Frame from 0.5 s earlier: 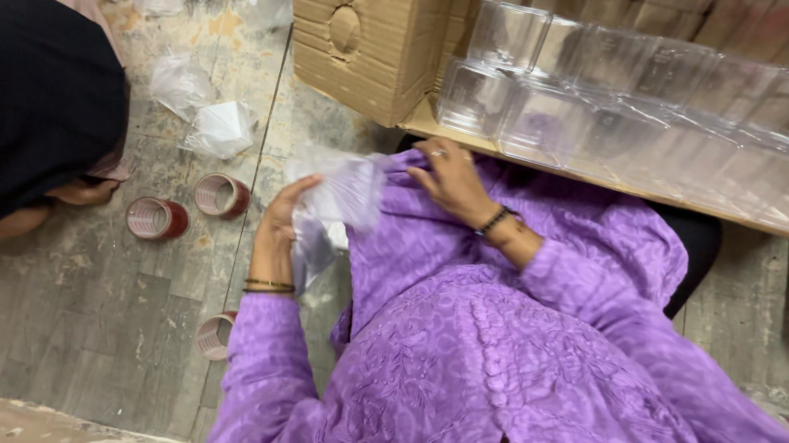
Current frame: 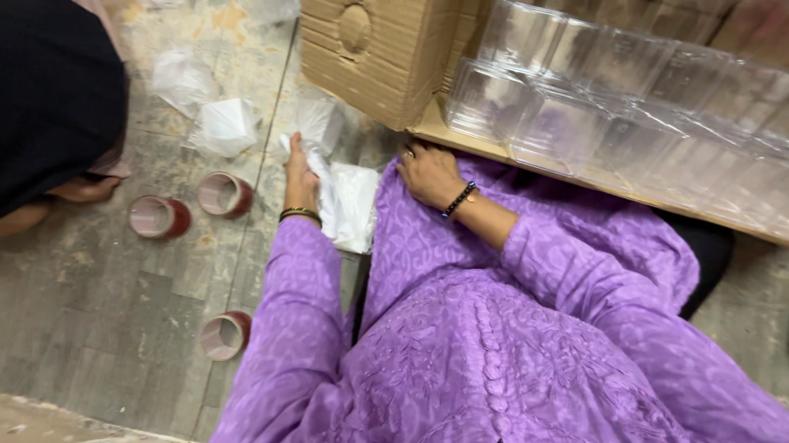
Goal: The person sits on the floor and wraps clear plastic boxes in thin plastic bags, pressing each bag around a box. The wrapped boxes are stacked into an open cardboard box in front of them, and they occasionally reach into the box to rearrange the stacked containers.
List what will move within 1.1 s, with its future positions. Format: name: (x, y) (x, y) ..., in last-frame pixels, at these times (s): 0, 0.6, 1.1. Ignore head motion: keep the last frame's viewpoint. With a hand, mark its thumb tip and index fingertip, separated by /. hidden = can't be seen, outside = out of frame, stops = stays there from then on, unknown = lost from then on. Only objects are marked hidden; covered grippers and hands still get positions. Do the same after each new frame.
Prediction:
thin translucent plastic bag: (317, 172) (398, 162) (459, 187)
left hand: (294, 118)/(313, 124) (415, 137)/(415, 119) (485, 169)/(478, 158)
right hand: (397, 170)/(399, 151) (430, 159)/(432, 142) (515, 174)/(511, 171)

